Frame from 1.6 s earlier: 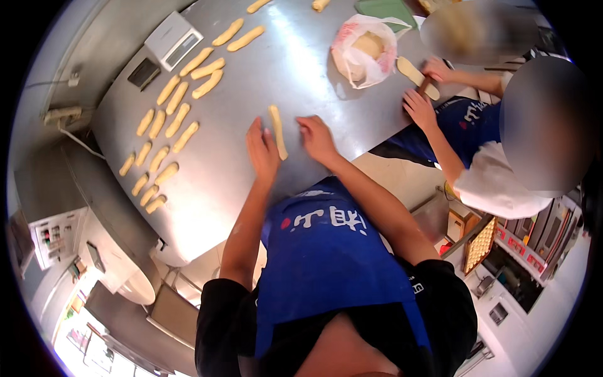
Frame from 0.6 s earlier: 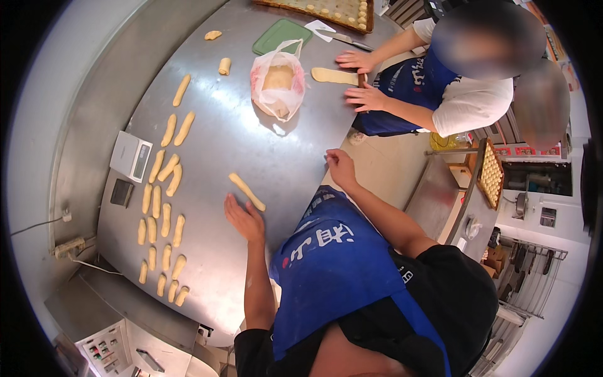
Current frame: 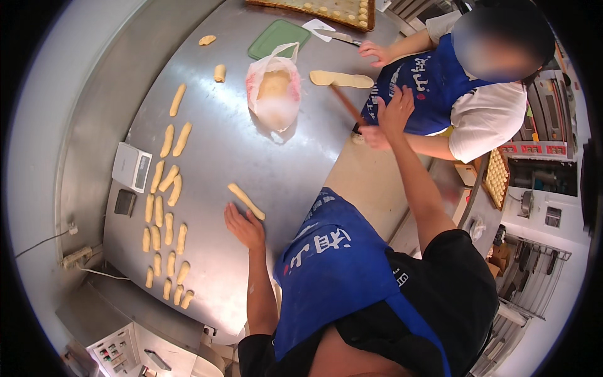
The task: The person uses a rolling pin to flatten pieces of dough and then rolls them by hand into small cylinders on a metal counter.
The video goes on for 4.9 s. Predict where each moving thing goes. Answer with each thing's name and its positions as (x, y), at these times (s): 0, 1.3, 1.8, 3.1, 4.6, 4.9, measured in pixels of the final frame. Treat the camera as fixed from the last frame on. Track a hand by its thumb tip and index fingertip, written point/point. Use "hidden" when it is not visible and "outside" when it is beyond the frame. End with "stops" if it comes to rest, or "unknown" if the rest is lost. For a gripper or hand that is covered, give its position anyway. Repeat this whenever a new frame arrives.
brown wooden rolling pin: (350, 107) (216, 189) (195, 157) (286, 237) (280, 128) (280, 128)
pale yellow dough piece: (247, 201) (209, 196) (189, 176) (242, 220) (248, 228) (260, 335)
left hand: (247, 209)/(231, 203) (245, 189)/(216, 186) (209, 162)/(192, 156) (291, 241)/(268, 232) (234, 209)/(233, 207) (208, 216)/(207, 212)
right hand: (381, 97)/(391, 91) (259, 178)/(250, 154) (228, 149)/(223, 131) (310, 223)/(296, 213) (250, 202)/(245, 202) (229, 209)/(225, 208)

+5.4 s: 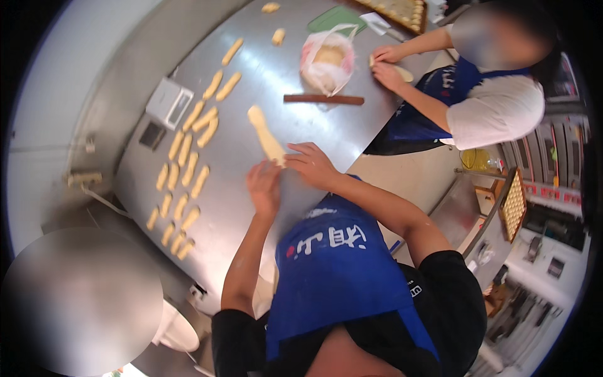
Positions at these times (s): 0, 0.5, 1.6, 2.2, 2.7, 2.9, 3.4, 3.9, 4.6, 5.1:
pale yellow dough piece: (268, 138) (278, 152) (277, 162) (280, 157) (281, 160) (283, 162) (285, 168) (288, 173) stops
left hand: (276, 174)/(279, 166) (297, 200)/(294, 185) (255, 133)/(256, 129) (260, 132)/(257, 122) (257, 132)/(254, 129) (270, 145)/(267, 145) (275, 158)/(271, 156) (281, 170)/(277, 168) (282, 182)/(278, 180) (294, 202)/(289, 186)
right hand: (296, 167)/(288, 164) (310, 194)/(298, 185) (265, 132)/(263, 129) (273, 129)/(268, 123) (277, 134)/(272, 129) (283, 147)/(277, 142) (289, 156)/(284, 154) (297, 169)/(292, 167) (301, 174)/(297, 170) (311, 187)/(299, 178)

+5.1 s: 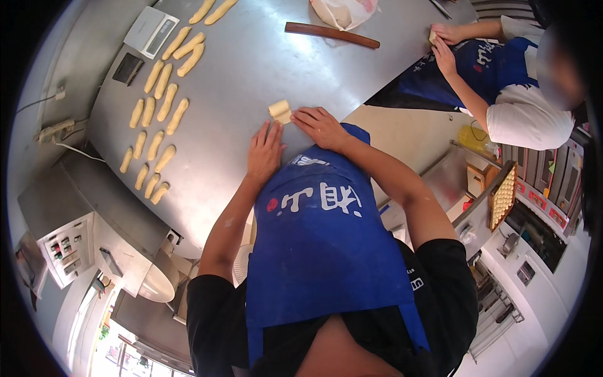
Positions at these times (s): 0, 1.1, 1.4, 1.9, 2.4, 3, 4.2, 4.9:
brown wooden rolling pin: (333, 34) (333, 34) (333, 34) (333, 34) (333, 34) (333, 34) (331, 67) (322, 62)
pale yellow dough piece: (281, 112) (280, 125) (285, 127) (293, 131) (309, 101) outside outside outside
pale yellow dough piece: (191, 60) (191, 60) (191, 60) (191, 60) (191, 60) (191, 60) (218, 42) (278, 95)
left hand: (284, 143)/(280, 125) (253, 108)/(236, 94) (254, 115)/(241, 102) (254, 117)/(241, 104) (256, 119)/(243, 106) (265, 118)/(251, 103) (218, 26)/(221, 40) (288, 118)/(256, 99)
right hand: (306, 130)/(294, 117) (277, 129)/(270, 101) (289, 140)/(276, 123) (288, 142)/(287, 130) (308, 119)/(300, 87) outside (335, 81)/(343, 75) (329, 78)/(338, 71)

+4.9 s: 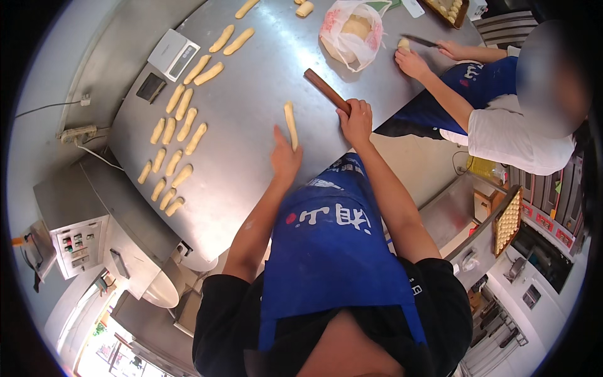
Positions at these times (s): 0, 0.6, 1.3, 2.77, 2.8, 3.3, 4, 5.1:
brown wooden rolling pin: (333, 96) (339, 100) (299, 129) (296, 143) (297, 148) (320, 130) (348, 67) (348, 67)
pale yellow dough piece: (291, 125) (294, 127) (297, 130) (292, 115) (293, 116) (296, 122) (291, 136) (291, 96)
left hand: (299, 147)/(272, 127) (316, 123)/(294, 101) (292, 142)/(274, 124) (279, 128)/(264, 112) (285, 141)/(269, 123) (273, 179)/(256, 166) (274, 95)/(272, 95) (293, 145)/(295, 135)
right hand: (338, 111)/(347, 105) (341, 112)/(350, 105) (309, 134)/(313, 109) (301, 130)/(307, 104) (305, 141)/(310, 115) (341, 143)/(341, 132) (285, 89)/(286, 86) (316, 144)/(308, 133)

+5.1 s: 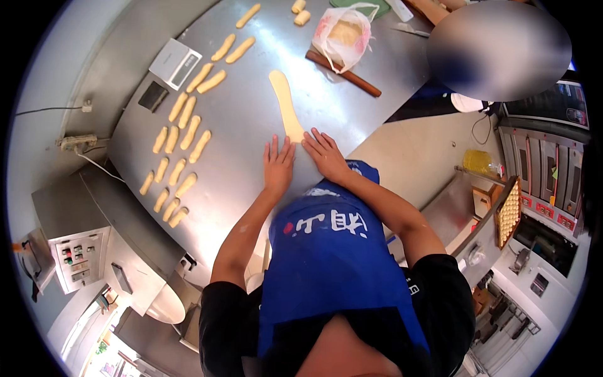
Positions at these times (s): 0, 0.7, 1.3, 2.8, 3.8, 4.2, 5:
pale yellow dough piece: (286, 107) (288, 109) (286, 116) (291, 131) (291, 149) (297, 150) (268, 25)
left hand: (292, 156)/(293, 146) (303, 164)/(298, 146) (271, 107)/(263, 101) (281, 120)/(277, 118) (280, 145)/(273, 137) (269, 158)/(260, 151) (220, 97)/(210, 86)
right hand: (315, 153)/(306, 143) (317, 159)/(308, 147) (281, 86)/(270, 77) (297, 119)/(295, 118) (294, 155)/(288, 135) (291, 145)/(290, 141) (356, 97)/(360, 84)

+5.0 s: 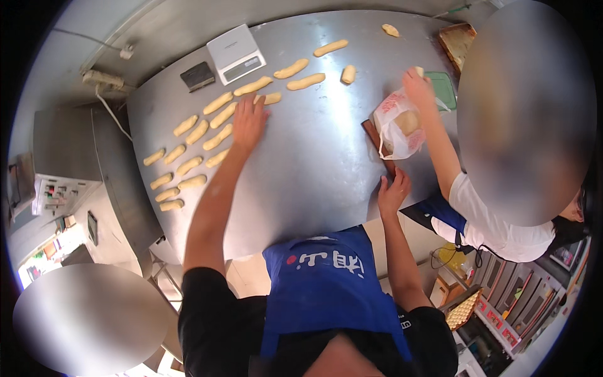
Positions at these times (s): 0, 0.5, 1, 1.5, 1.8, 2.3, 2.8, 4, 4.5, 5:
brown wooden rolling pin: (382, 151) (372, 166) (372, 161) (372, 160) (372, 160) (314, 191) (329, 131) (308, 235) (378, 151) (378, 151)
pale yellow dough piece: (267, 99) (265, 97) (300, 168) (308, 179) (309, 182) (311, 187) (316, 165) (313, 176) (309, 180) (309, 200)
left hand: (265, 115)/(261, 101) (268, 101)/(262, 91) (304, 150)/(294, 148) (314, 193)/(288, 167) (326, 183)/(311, 159) (296, 199)/(292, 178) (315, 106)/(302, 84) (287, 233)/(288, 217) (308, 151)/(302, 137) (300, 172)/(298, 170)
right hand: (385, 175)/(394, 166) (365, 181)/(374, 177) (364, 173)/(373, 170) (369, 174)/(378, 169) (370, 177)/(379, 172) (327, 195)/(334, 179) (336, 124)/(348, 109) (322, 232)/(323, 218) (342, 161)/(348, 151) (324, 179)/(325, 175)

